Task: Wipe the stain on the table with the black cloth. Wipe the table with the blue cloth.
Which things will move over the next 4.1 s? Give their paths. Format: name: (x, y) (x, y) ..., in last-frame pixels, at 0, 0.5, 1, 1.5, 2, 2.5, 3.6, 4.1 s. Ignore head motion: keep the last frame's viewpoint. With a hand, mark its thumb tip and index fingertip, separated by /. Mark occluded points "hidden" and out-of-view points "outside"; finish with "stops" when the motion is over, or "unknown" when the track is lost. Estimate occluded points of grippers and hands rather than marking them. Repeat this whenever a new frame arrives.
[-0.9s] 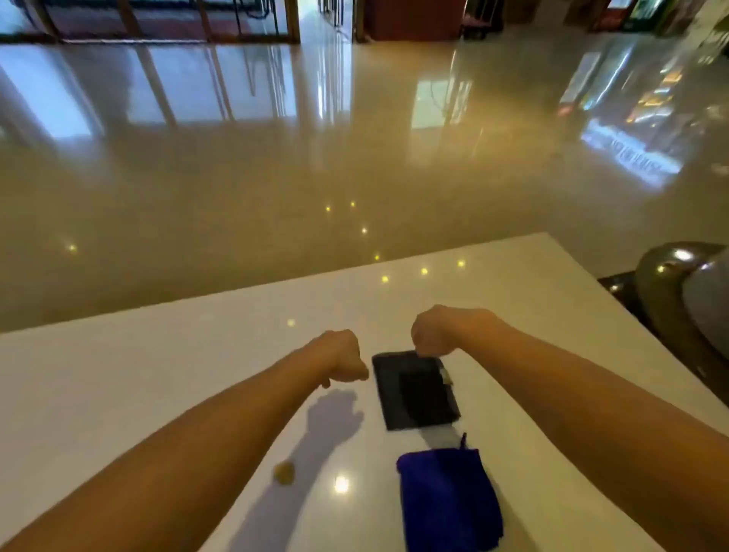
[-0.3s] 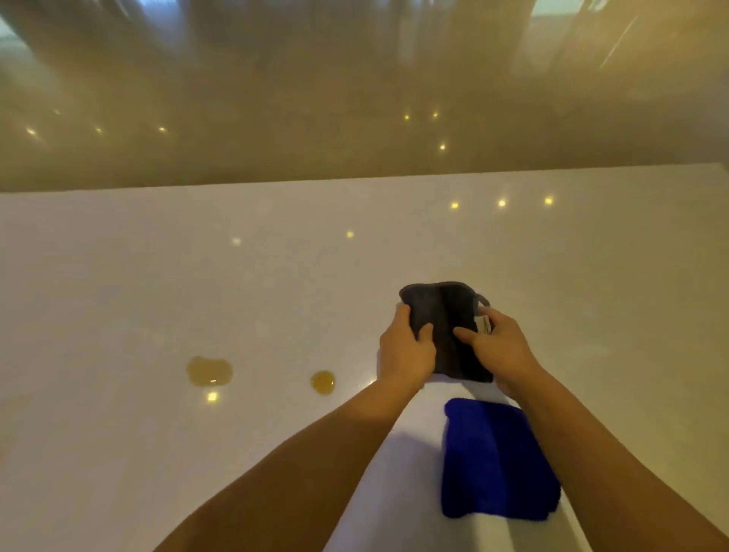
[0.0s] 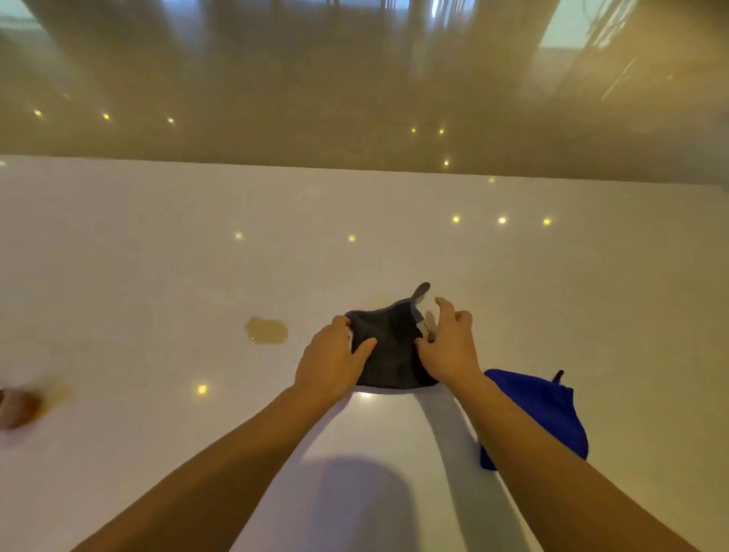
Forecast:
black cloth: (391, 346) (386, 344) (403, 281) (358, 451) (456, 359) (522, 312) stops
blue cloth: (535, 419) (535, 419) (535, 419) (535, 419) (535, 419) (537, 419) (241, 334) (260, 292)
left hand: (370, 338)/(351, 325) (292, 423)/(263, 380) (290, 422)/(261, 380) (301, 417)/(270, 385) (428, 329)/(422, 324) (496, 371)/(468, 366) (199, 377)/(159, 358) (206, 386)/(168, 363)
right hand: (414, 336)/(430, 304) (346, 348)/(364, 314) (370, 282)/(383, 255) (363, 427)/(396, 384) (488, 355)/(483, 343) (554, 366)/(572, 365) (248, 333)/(259, 293) (246, 307)/(253, 275)

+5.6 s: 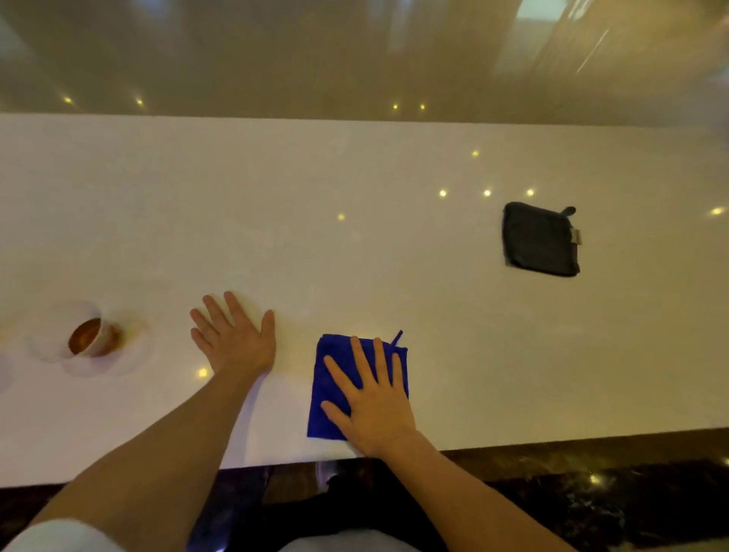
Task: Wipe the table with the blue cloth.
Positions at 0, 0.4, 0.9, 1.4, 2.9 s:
blue cloth: (358, 388) (423, 326) (374, 329) (342, 344) (605, 314)
left hand: (267, 313)/(224, 296) (283, 340)/(242, 317) (282, 345)/(246, 324) (279, 340)/(243, 318) (544, 300)/(538, 293)
right hand: (325, 399)/(332, 351) (403, 340)/(403, 300) (368, 357)/(352, 322) (323, 375)/(313, 335) (584, 310)/(582, 300)

